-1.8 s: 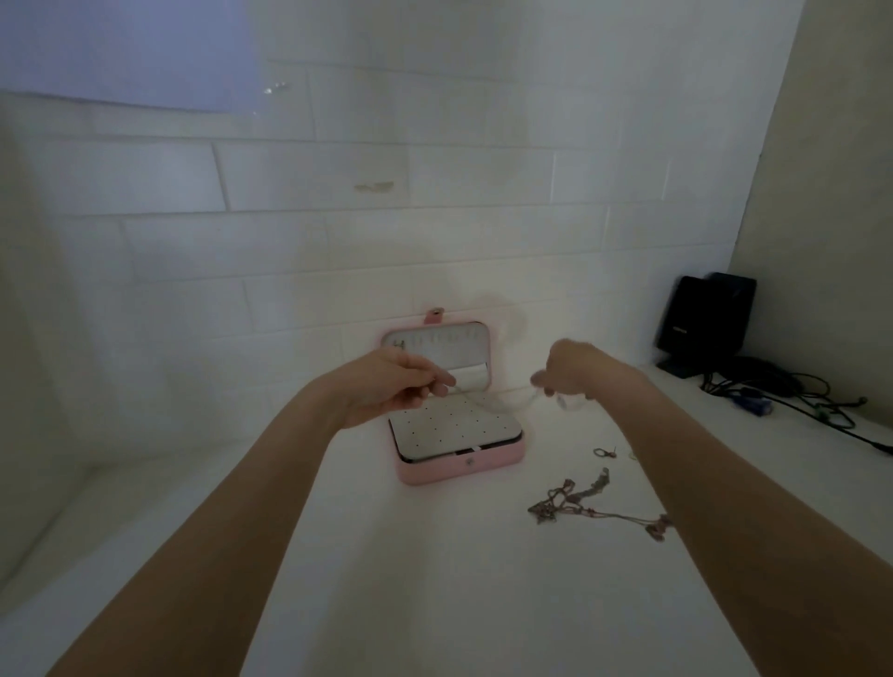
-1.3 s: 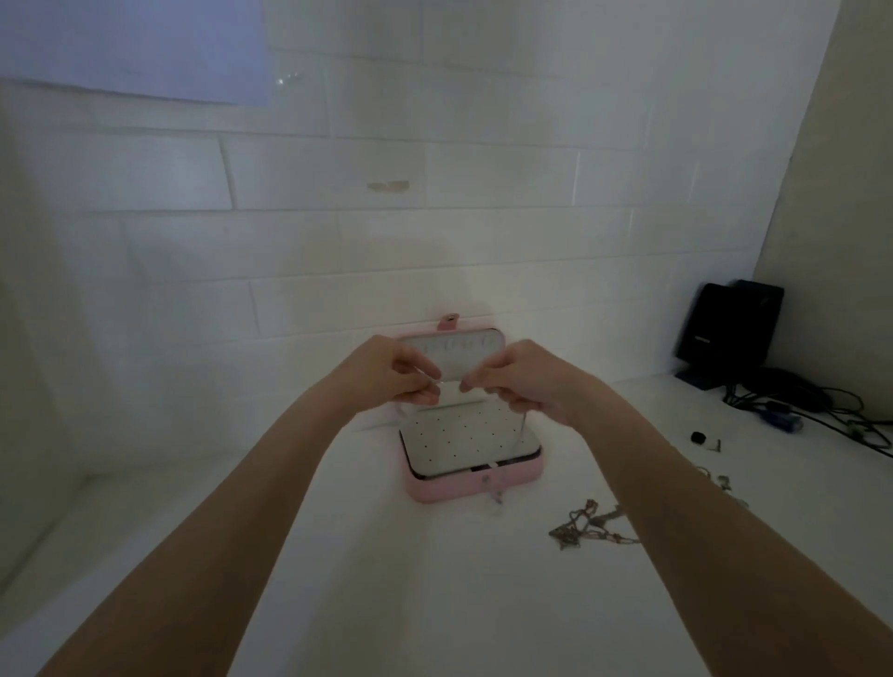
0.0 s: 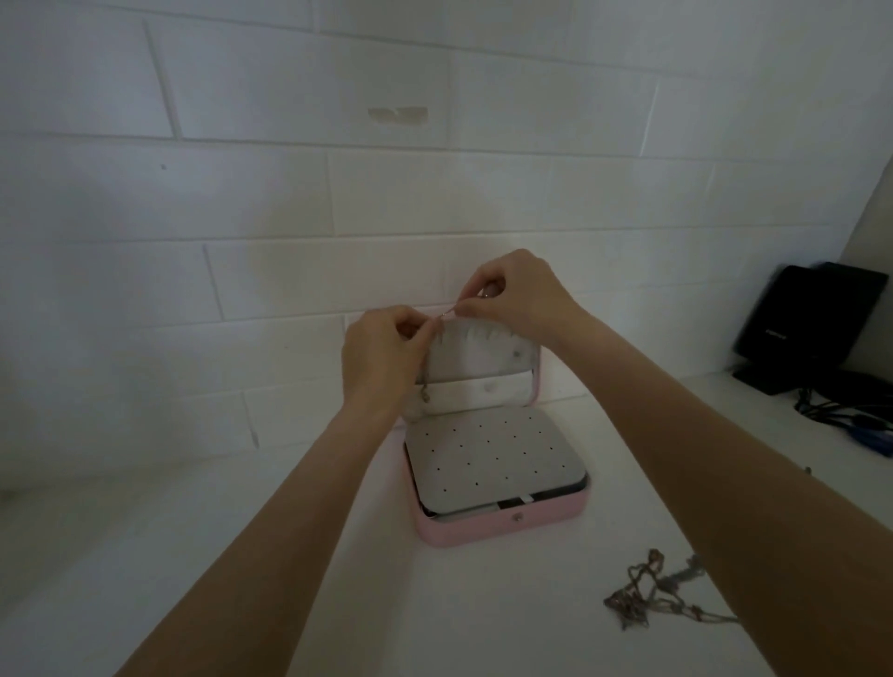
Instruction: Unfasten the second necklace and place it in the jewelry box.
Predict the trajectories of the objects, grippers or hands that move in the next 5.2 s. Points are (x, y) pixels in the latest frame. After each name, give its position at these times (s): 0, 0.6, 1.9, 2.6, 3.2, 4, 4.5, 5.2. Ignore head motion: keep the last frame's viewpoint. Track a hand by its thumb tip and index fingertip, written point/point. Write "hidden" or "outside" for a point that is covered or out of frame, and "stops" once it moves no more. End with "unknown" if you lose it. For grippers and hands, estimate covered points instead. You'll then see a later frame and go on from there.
thin silver necklace with small pendant: (437, 332) (452, 331) (464, 366) (477, 359) (474, 342) (461, 363) (445, 344) (444, 334)
left hand: (436, 312)/(436, 326) (432, 319)/(412, 337) (446, 401)/(435, 400) (446, 372)/(431, 389) (427, 366)/(416, 366) (444, 364)/(420, 385) (439, 331)/(440, 337) (435, 325)/(420, 350)
right hand: (454, 307)/(459, 306) (458, 314)/(469, 331) (469, 369)/(482, 372) (488, 376)/(492, 377) (486, 343)/(490, 346) (478, 352)/(473, 355) (448, 330)/(444, 327) (451, 324)/(460, 333)

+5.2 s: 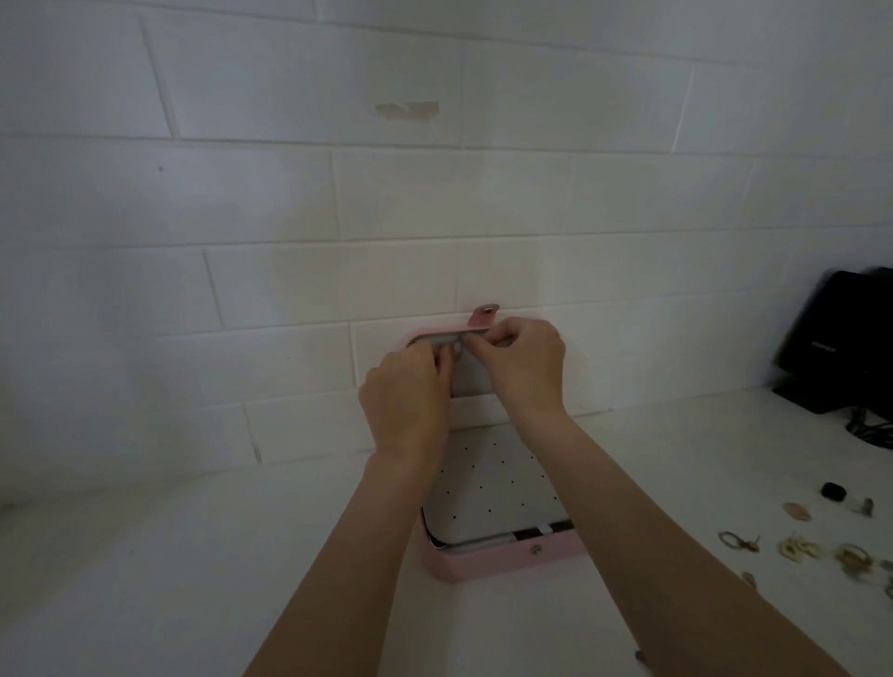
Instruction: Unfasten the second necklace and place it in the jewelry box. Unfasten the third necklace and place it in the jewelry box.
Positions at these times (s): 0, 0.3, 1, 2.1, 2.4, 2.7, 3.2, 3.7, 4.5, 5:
pink jewelry box: (491, 468) (493, 468) (503, 473) (511, 475) (513, 480) (508, 485) (511, 494) (507, 495) (571, 599) hidden
thin silver necklace with small pendant: (456, 345) (459, 348) (461, 356) (477, 365) (485, 371) (458, 366) (470, 384) stops
long silver pendant necklace: (712, 637) (712, 637) (712, 637) (712, 637) (712, 637) hidden hidden hidden hidden (685, 641)
left hand: (446, 335)/(431, 361) (443, 333)/(432, 360) (452, 350)/(448, 349) (456, 411)/(443, 413) (435, 441)/(435, 426) (446, 405)/(446, 398) (452, 407)/(455, 407) (452, 406)/(454, 405) (485, 426)/(498, 421) (697, 662)/(674, 629)
right hand: (463, 334)/(474, 344) (468, 339)/(476, 349) (460, 348)/(466, 351) (501, 397)/(505, 391) (550, 379)/(542, 378) (471, 343)/(470, 333) (483, 384)/(470, 374) (477, 410)/(474, 403) (566, 398)/(541, 405) (708, 671)/(684, 644)

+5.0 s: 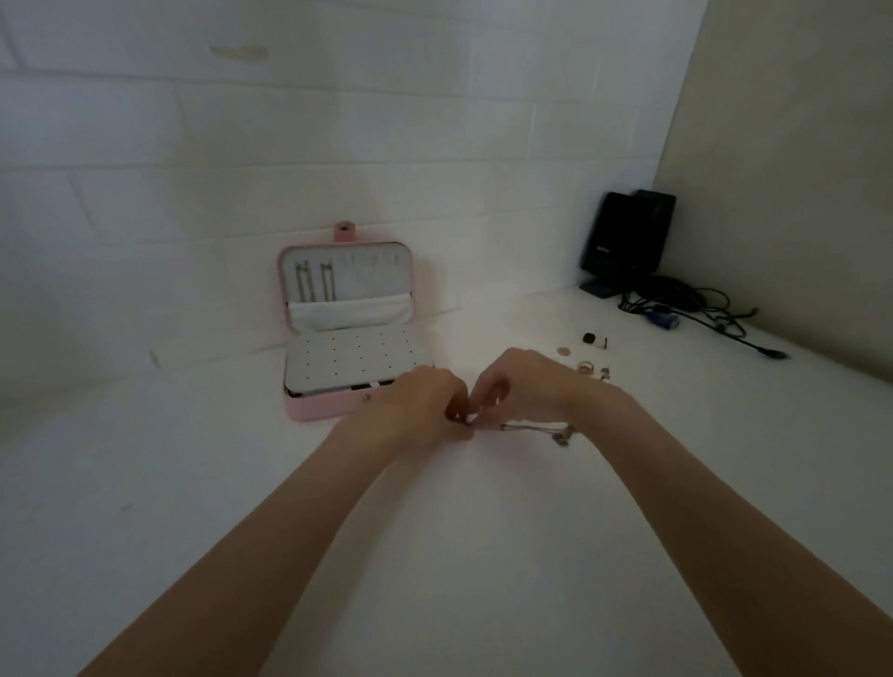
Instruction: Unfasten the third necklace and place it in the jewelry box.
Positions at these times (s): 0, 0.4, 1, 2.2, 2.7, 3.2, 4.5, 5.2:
long silver pendant necklace: (472, 419) (467, 409) (459, 383) (472, 406) (469, 394) (425, 402) (450, 403) (429, 419)
gold link chain: (456, 419) (453, 413) (459, 360) (489, 388) (486, 375) (492, 350) (501, 348) (513, 358)
left hand: (473, 424)/(467, 416) (435, 392)/(454, 376) (475, 296)/(476, 292) (475, 336)/(483, 329) (471, 299)/(480, 303) (473, 273)/(482, 277) (461, 316)/(466, 318) (475, 319)/(472, 337)
right hand: (475, 424)/(465, 415) (478, 414)/(472, 413) (469, 323)/(463, 323) (494, 355)/(487, 348) (485, 362)/(495, 357) (490, 353)/(482, 389) (538, 277)/(543, 301) (541, 293)/(554, 311)

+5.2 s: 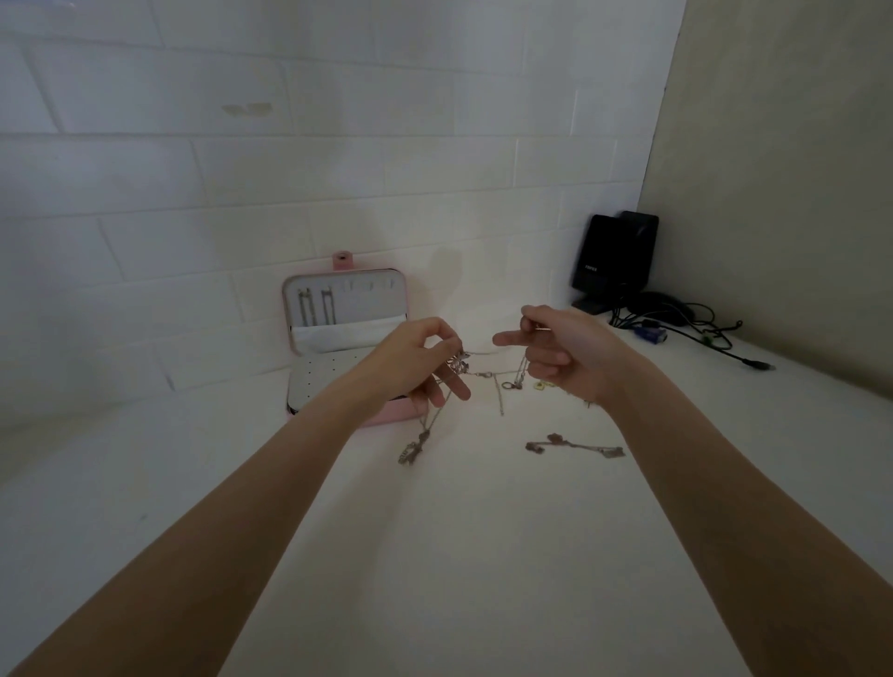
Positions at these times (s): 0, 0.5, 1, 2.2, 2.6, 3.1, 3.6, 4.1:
long silver pendant necklace: (421, 433) (431, 437) (426, 442) (465, 393) (468, 419) (463, 422) (457, 423) (447, 404)
gold link chain: (495, 374) (496, 428) (528, 446) stops
left hand: (460, 339)/(457, 355) (490, 377)/(485, 391) (477, 395)/(473, 406) (430, 320)/(434, 334) (446, 404)/(452, 399) (464, 390)/(462, 394) (451, 389)/(458, 392) (441, 367)/(448, 371)
right hand: (521, 313)/(532, 329) (519, 402)/(522, 416) (489, 444)/(485, 432) (470, 392)/(460, 390) (480, 404)/(466, 399) (468, 399)/(459, 396) (460, 394)/(454, 393) (447, 371)/(445, 376)

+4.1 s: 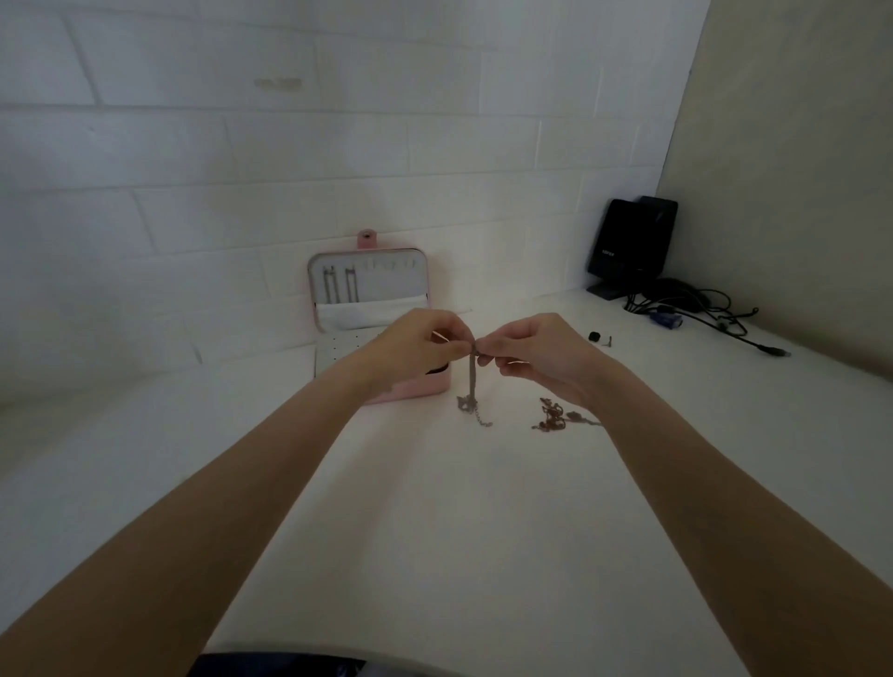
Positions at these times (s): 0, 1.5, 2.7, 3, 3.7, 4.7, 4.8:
long silver pendant necklace: (473, 380) (465, 391) (456, 376) (458, 384) (464, 379) (472, 357) (473, 369)
left hand: (469, 344)/(475, 349) (458, 356)/(469, 356) (456, 340)/(448, 343) (460, 346)/(453, 334) (463, 346)/(451, 332) (424, 339)/(442, 338) (426, 315)/(451, 324)
right hand: (475, 348)/(472, 353) (466, 356)/(462, 366) (463, 343)/(469, 342) (462, 357)/(461, 340) (465, 356)/(475, 350) (514, 333)/(525, 329) (504, 347)/(511, 342)

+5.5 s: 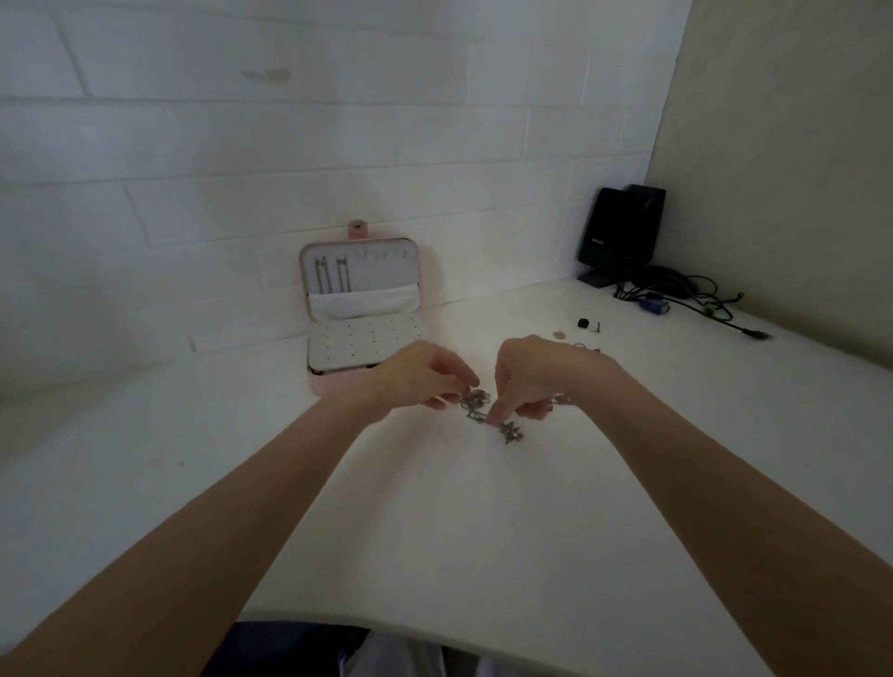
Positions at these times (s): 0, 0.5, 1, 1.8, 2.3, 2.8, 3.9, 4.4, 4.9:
long silver pendant necklace: (484, 413) (482, 380) (464, 356) (444, 325) (430, 305) (458, 225) (376, 291) (363, 207) (345, 243)
left hand: (463, 382)/(475, 384) (486, 347)/(489, 335) (467, 286)/(475, 289) (433, 298)/(434, 297) (436, 249)/(440, 247) (387, 250)/(390, 256) (407, 188)/(409, 192) (324, 194)/(327, 196) (314, 158)/(320, 156)
right hand: (486, 420)/(512, 412) (488, 353)/(484, 345) (471, 285)/(468, 270) (442, 222)/(440, 225) (443, 195)/(437, 197) (557, 168)/(547, 161) (391, 228)/(360, 241) (363, 215)/(358, 214) (326, 188)/(323, 193)

